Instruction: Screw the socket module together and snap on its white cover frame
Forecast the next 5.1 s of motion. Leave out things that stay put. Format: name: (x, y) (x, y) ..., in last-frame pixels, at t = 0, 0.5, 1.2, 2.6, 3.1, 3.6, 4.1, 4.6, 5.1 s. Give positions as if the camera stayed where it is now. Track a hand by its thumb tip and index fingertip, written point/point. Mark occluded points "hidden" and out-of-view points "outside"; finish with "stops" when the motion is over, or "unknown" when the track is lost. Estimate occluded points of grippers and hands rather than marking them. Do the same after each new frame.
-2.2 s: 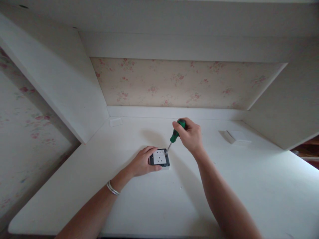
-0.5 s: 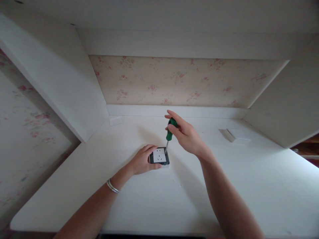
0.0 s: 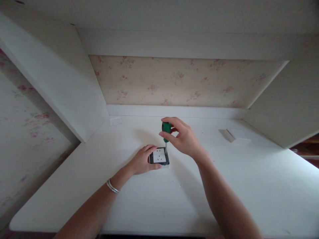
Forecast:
green-handled screwdriver: (166, 135) (167, 137) (167, 143) (170, 141) stops
right hand: (163, 134)/(161, 121) (163, 134)/(162, 125) (165, 138)/(158, 133) (170, 134)/(163, 126) (172, 132)/(165, 119) (170, 135)/(161, 125) (170, 133)/(164, 118) (170, 131)/(164, 124) (169, 132)/(163, 121)

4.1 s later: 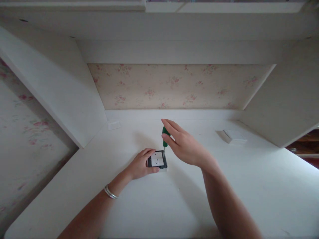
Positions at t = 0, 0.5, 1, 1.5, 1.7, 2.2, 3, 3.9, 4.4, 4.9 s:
green-handled screwdriver: (165, 141) (166, 143) (165, 142) (160, 142) (161, 141) (157, 142) (160, 141) (160, 142) stops
left hand: (159, 170)/(157, 151) (158, 170)/(157, 150) (159, 170)/(157, 151) (157, 172)/(156, 151) (157, 172)/(156, 151) (157, 172)/(156, 151) (157, 172)/(156, 152) (157, 172)/(155, 151) (157, 173)/(156, 151) (155, 175)/(153, 149)
right hand: (165, 136)/(159, 122) (165, 134)/(160, 128) (164, 135)/(158, 125) (161, 143)/(158, 134) (161, 143)/(167, 132) (157, 147)/(154, 135) (155, 140)/(163, 133) (155, 138)/(163, 134) (160, 144)/(156, 135) (155, 139)/(164, 135)

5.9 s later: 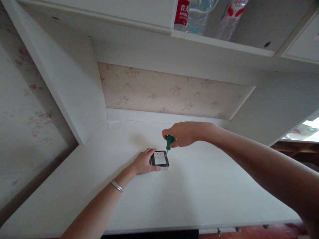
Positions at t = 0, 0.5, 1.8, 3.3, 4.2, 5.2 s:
green-handled screwdriver: (168, 145) (180, 136) (181, 157) stops
white cover frame: (115, 124) (115, 124) (115, 125) (173, 150) (166, 157) (167, 155)
left hand: (161, 170)/(158, 150) (160, 172)/(157, 149) (111, 131)/(111, 132) (156, 156)/(156, 157) (158, 169)/(156, 149) (157, 163)/(154, 147)
right hand: (170, 149)/(166, 139) (184, 129)/(187, 136) (184, 159)/(182, 159) (168, 165)/(171, 145) (168, 167)/(168, 149) (168, 168)/(168, 149)

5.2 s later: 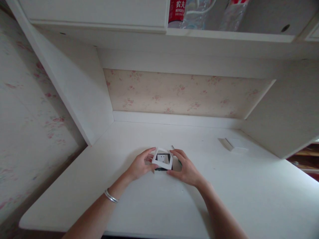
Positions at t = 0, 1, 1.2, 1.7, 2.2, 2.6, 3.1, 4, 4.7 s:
left hand: (158, 166)/(156, 149) (156, 160)/(156, 151) (159, 174)/(157, 151) (159, 173)/(158, 151) (160, 175)/(159, 153) stops
right hand: (169, 172)/(170, 152) (170, 170)/(169, 166) (170, 176)/(167, 157) (170, 172)/(169, 153) (170, 173)/(168, 154) stops

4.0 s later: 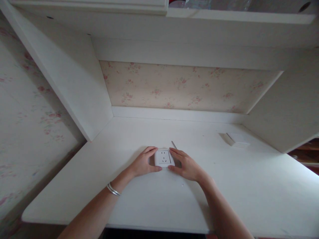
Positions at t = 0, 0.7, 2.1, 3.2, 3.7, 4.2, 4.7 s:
right hand: (171, 168)/(168, 151) (170, 168)/(168, 151) (170, 168)/(168, 152) (171, 169)/(169, 152) (171, 169)/(169, 152) (171, 168)/(169, 152) (173, 152)/(170, 153)

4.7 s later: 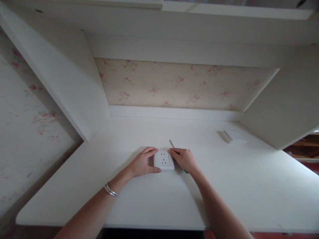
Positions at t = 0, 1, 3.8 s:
right hand: (171, 150)/(168, 151) (171, 150)/(169, 152) (197, 205)/(200, 182)

